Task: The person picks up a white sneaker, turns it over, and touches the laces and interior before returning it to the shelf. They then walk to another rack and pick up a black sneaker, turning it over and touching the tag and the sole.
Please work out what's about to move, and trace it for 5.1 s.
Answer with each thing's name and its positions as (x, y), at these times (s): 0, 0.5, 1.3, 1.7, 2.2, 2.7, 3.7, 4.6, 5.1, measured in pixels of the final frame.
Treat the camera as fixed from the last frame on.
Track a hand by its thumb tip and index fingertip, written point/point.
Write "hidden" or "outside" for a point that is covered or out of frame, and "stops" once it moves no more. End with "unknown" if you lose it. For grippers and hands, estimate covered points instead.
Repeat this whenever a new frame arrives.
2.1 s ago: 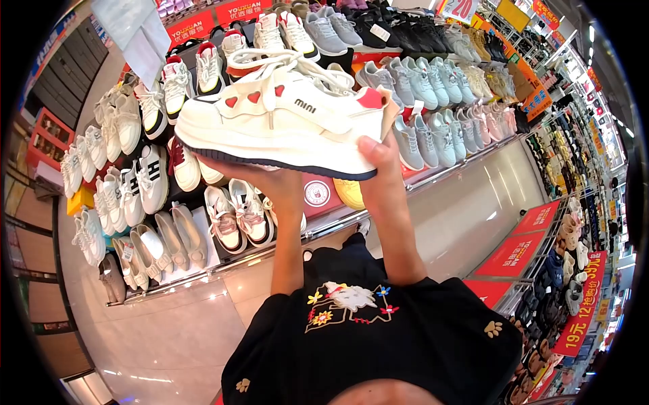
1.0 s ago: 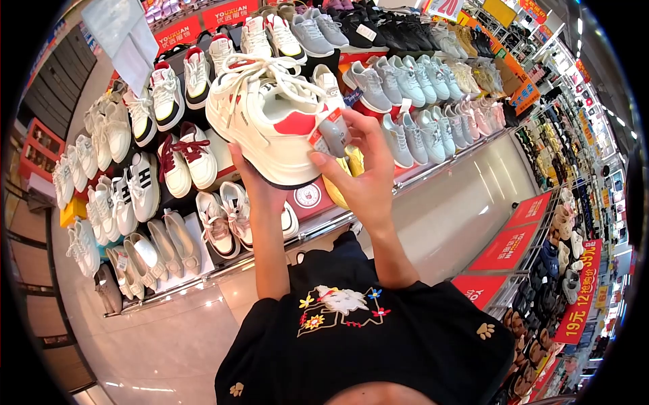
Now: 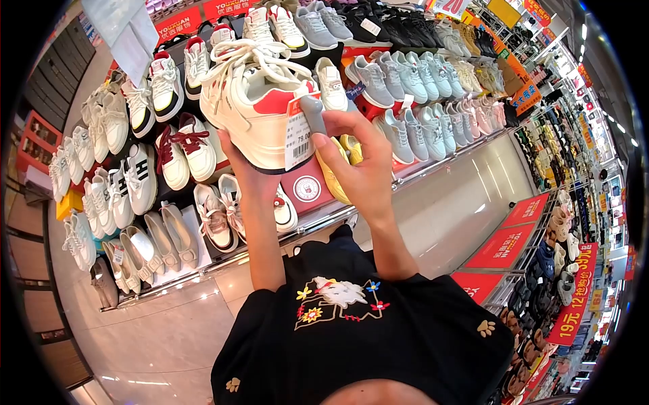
white sneaker with red hearts and plush charm: (258, 107) (254, 107) (240, 111) (240, 107) (239, 105) (240, 103) (244, 102) (245, 107) (248, 105)
left hand: (216, 131)/(246, 102) (217, 134)/(243, 104) (249, 149)/(231, 130) (267, 147)/(238, 130) (275, 141)/(243, 126) (267, 140)/(237, 125) (253, 146)/(236, 125) (259, 153)/(235, 125) (261, 151)/(237, 129)
right hand: (317, 140)/(324, 116) (314, 144)/(334, 102) (346, 119)/(352, 95) (349, 110)/(351, 92) (342, 112)/(339, 114) (343, 113)/(347, 107) (346, 116)/(348, 109) (359, 113)/(349, 106) (360, 112)/(359, 102)

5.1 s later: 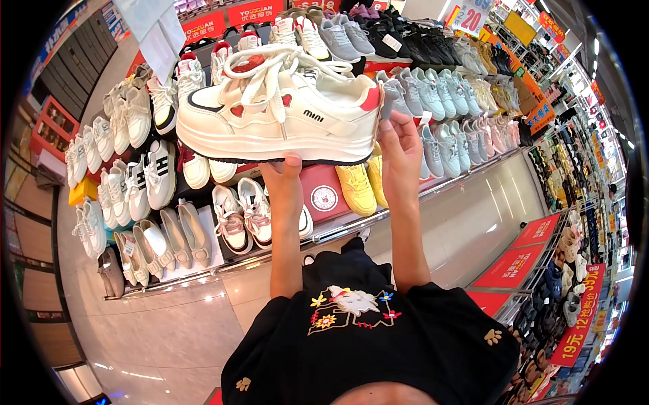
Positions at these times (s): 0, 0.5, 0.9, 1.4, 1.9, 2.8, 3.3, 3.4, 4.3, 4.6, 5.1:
white sneaker with red hearts and plush charm: (279, 111) (278, 110) (271, 111) (270, 111) (269, 112) (272, 112) (268, 113) (268, 113) (266, 162) (274, 159) (275, 154)
left hand: (291, 155)/(265, 133) (291, 153)/(265, 133) (294, 153)/(265, 134) (294, 154)/(263, 132) (281, 156)/(259, 135) (273, 157)/(260, 130) (278, 159)/(255, 131) (280, 159)/(256, 131) (307, 156)/(285, 141) (307, 154)/(286, 138) (308, 161)/(285, 142)
right hand: (384, 125)/(383, 116) (382, 125)/(380, 117) (369, 129)/(374, 120) (371, 127)/(373, 121) (376, 123)/(370, 120) (379, 125)/(374, 112) (368, 131)/(372, 114) (370, 129)/(372, 114) (354, 151)/(348, 127) (341, 189)/(335, 153) (348, 189)/(342, 161)

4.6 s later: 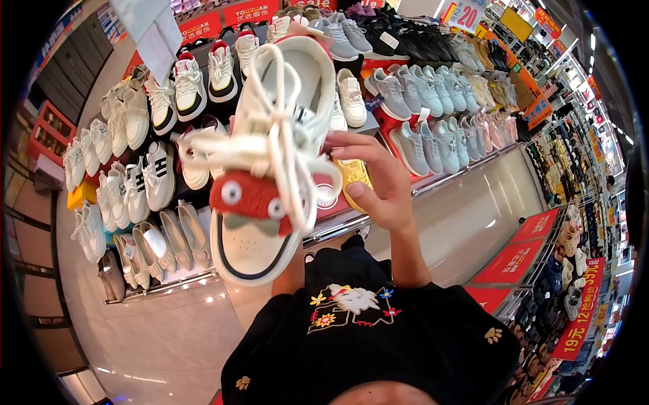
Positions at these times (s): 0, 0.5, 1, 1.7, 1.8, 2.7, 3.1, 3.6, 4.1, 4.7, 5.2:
white sneaker with red hearts and plush charm: (276, 157) (276, 153) (263, 117) (260, 121) (259, 118) (264, 117) (267, 116) (271, 115) (271, 115) (269, 119) (271, 121)
left hand: (309, 152)/(288, 136) (310, 159)/(286, 140) (288, 165)/(256, 137) (223, 153)/(244, 119) (224, 153)/(245, 121) (233, 154)/(255, 121) (232, 154)/(254, 122) (236, 154)/(260, 122) (238, 154)/(260, 123) (234, 159)/(256, 127) (236, 161)/(259, 123)
right hand: (346, 185)/(340, 149) (353, 185)/(347, 157) (409, 145)/(396, 136) (372, 174)/(359, 159) (358, 182)/(346, 167) (318, 191)/(316, 182) (316, 196)/(317, 184) (319, 199)/(321, 185) (323, 195)/(323, 182) (332, 184)/(322, 170) (323, 183)/(347, 137)

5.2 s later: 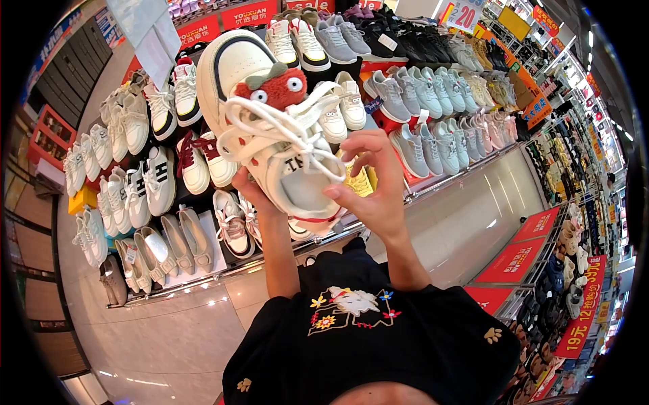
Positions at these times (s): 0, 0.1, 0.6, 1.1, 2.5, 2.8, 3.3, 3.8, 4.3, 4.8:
white sneaker with red hearts and plush charm: (270, 127) (273, 124) (291, 123) (299, 126) (295, 127) (298, 128) (308, 136) (303, 134) (300, 131) (292, 127)
left hand: (236, 167)/(258, 128) (240, 166)/(262, 129) (257, 161)/(281, 132) (260, 157)/(286, 131) (255, 150)/(275, 128) (259, 152)/(279, 128) (265, 154)/(289, 136) (259, 162)/(282, 137) (256, 160)/(284, 133) (258, 151)/(281, 131)
right hand: (323, 189)/(346, 143) (322, 187)/(351, 139) (355, 160)/(354, 138) (361, 153)/(365, 134) (368, 145)/(369, 129) (361, 148)/(358, 127) (374, 149)/(377, 134) (373, 150)/(380, 127) (371, 149)/(371, 133) (370, 151)/(362, 132)

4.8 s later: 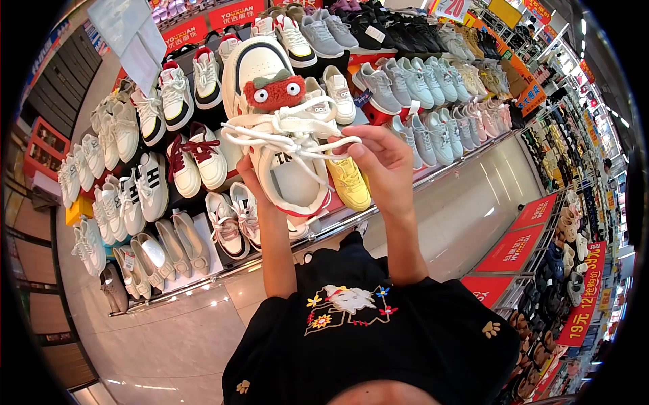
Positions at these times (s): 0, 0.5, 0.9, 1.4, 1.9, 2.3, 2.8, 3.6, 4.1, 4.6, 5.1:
left hand: (243, 153)/(265, 131) (245, 152)/(268, 131) (238, 153)/(266, 126) (242, 152)/(265, 127) (240, 155)/(261, 129) (245, 157)/(266, 129) (240, 159)/(265, 134) (240, 162)/(264, 133) (240, 161)/(262, 134) (241, 158)/(262, 131) (251, 165)/(268, 130)
right hand: (351, 148)/(343, 129) (358, 149)/(342, 137) (345, 143)/(340, 124) (347, 154)/(342, 130) (349, 141)/(344, 132) (344, 149)/(339, 133) (327, 182)/(325, 151) (340, 161)/(339, 148) (351, 154)/(348, 144) (349, 150)/(344, 143) (358, 136)/(361, 114)

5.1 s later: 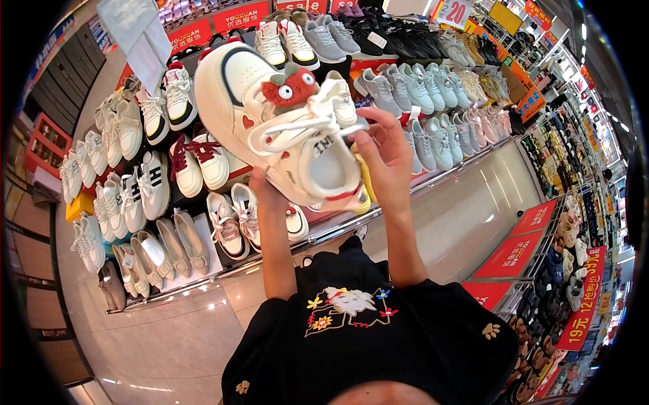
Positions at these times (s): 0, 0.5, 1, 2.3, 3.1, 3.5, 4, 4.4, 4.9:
white sneaker with red hearts and plush charm: (279, 126) (262, 126) (267, 121) (397, 137) (243, 117) (201, 143) (287, 117) (320, 120) (320, 114)
left hand: (255, 163)/(272, 130) (282, 158)/(261, 135) (272, 169)/(268, 131) (341, 151)/(413, 146) (238, 145)/(262, 131) (213, 163)/(211, 150) (312, 149)/(283, 136) (343, 157)/(314, 139) (243, 171)/(245, 138)
right hand: (359, 136)/(362, 115) (362, 127)/(367, 102) (331, 150)/(355, 98) (396, 120)/(363, 101) (362, 127)/(349, 120) (316, 129)/(304, 117) (331, 148)/(341, 126) (410, 155)/(380, 121) (420, 143)/(386, 112)

